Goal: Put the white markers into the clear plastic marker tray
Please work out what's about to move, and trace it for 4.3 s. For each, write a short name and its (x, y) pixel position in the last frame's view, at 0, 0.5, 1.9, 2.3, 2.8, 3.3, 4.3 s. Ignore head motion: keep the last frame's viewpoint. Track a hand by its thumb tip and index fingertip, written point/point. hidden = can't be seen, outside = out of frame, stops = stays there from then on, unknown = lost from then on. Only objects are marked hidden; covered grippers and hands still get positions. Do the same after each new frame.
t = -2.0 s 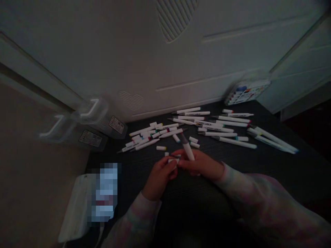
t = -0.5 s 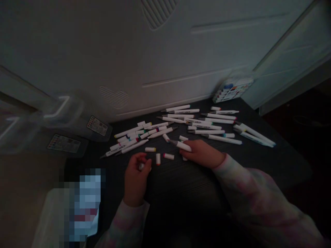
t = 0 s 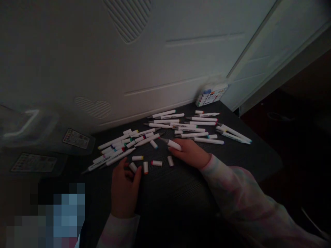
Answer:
uncapped white marker with pink tip: (173, 144) (215, 130) (192, 141) (204, 129) (202, 128) (195, 131) (175, 147)
white cap with turquoise end: (213, 136) hidden (181, 158) (188, 136) (189, 137) (184, 145) (180, 158)
left hand: (140, 166)/(127, 158) (140, 166)/(128, 156) (143, 168)/(134, 158) stops
right hand: (169, 151)/(170, 152) (210, 136)/(208, 136) (180, 164)/(177, 154) (189, 144)/(186, 138) (192, 132)/(188, 133) (182, 138)/(183, 140) (176, 154)/(176, 152)

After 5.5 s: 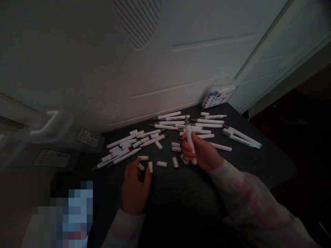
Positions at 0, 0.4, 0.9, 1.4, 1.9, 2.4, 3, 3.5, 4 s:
white cap with green end: hidden hidden hidden hidden hidden hidden (132, 142) (152, 165) (146, 165)
left hand: (148, 168)/(140, 159) (148, 168)/(140, 159) (148, 167)/(140, 159) (148, 168)/(140, 158) (134, 161)/(133, 155) (130, 148)/(132, 147) (130, 146)/(134, 139) (144, 169)/(132, 149) (141, 169)/(129, 158)
right hand: (191, 132)/(184, 139) (188, 135)/(184, 135) (186, 138)/(182, 136) (189, 136)/(184, 137) (187, 135)/(183, 136) (187, 135)/(183, 136) (188, 134)/(185, 135) (189, 133)/(184, 135) (186, 131)/(182, 135)

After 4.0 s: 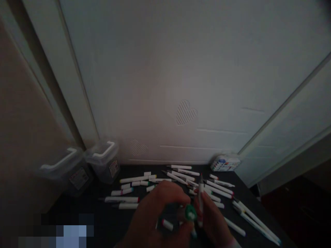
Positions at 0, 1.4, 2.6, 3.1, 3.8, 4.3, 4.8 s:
uncapped white marker with pink tip: (201, 200) (218, 161) (223, 161) (227, 161) (227, 161) (228, 161) (231, 161)
white cap with green end: (190, 213) (164, 218) stops
white marker cap: hidden (143, 178) (175, 204) (170, 213) stops
white cap with dark blue end: hidden hidden (138, 183) (140, 182) (147, 179) (179, 186) (181, 203)
left hand: (183, 215)/(193, 204) (142, 185)/(147, 182) (175, 205)/(179, 209) (138, 184)/(141, 182) (147, 184)/(148, 182) (173, 183)/(177, 184) (179, 205)/(181, 204)
right hand: (201, 191)/(196, 193) (222, 159)/(216, 157) (225, 158)/(221, 157) (231, 158)/(226, 158) (231, 158)/(226, 158) (232, 158)/(227, 158) (235, 158)/(229, 157)

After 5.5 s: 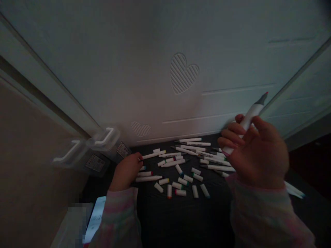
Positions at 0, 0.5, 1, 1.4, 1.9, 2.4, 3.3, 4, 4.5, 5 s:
white cap with light blue end: (143, 168) hidden hidden hidden (155, 161) (177, 170) (180, 171) stops
white cap with green end: (161, 163) (161, 163) (161, 163) (161, 163) (161, 163) (162, 163) (162, 163) (162, 159) (175, 167) (171, 177)
left hand: (140, 163)/(142, 162) (144, 167)/(148, 163) (145, 167)/(150, 163) (150, 166)/(155, 161) (154, 165)/(159, 159) (174, 171)/(180, 168) (162, 162)/(163, 162) (163, 162)/(166, 159) (173, 171)/(177, 167) (169, 162)/(171, 162)

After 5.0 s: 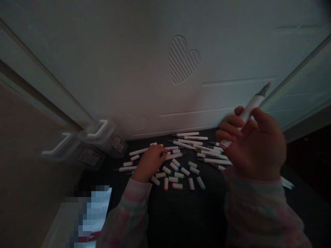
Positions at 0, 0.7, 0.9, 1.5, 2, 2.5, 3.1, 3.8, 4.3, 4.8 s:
uncapped white marker with pink tip: (246, 115) (245, 116) (245, 115) (243, 115) (244, 115) (245, 115) (246, 115) (245, 115) (214, 125) (177, 136)
white cap with red end: (167, 154) (165, 155) (164, 153) (176, 153) (183, 162) (180, 163) stops
left hand: (165, 156)/(168, 156) (163, 157)/(165, 156) (162, 156)/(165, 154) (176, 158)/(178, 154) (179, 161)/(184, 158) (173, 157)/(176, 156) (171, 156)/(175, 158) (173, 152)/(176, 143) (171, 151)/(171, 149) (183, 152)/(178, 143)
right hand: (253, 108)/(246, 111) (253, 108)/(245, 112) (253, 110)/(245, 112) (250, 110)/(243, 112) (250, 110)/(243, 111) (252, 110)/(244, 112) (253, 110)/(244, 111) (252, 110)/(245, 111) (218, 114)/(208, 116) (176, 135)/(168, 135)

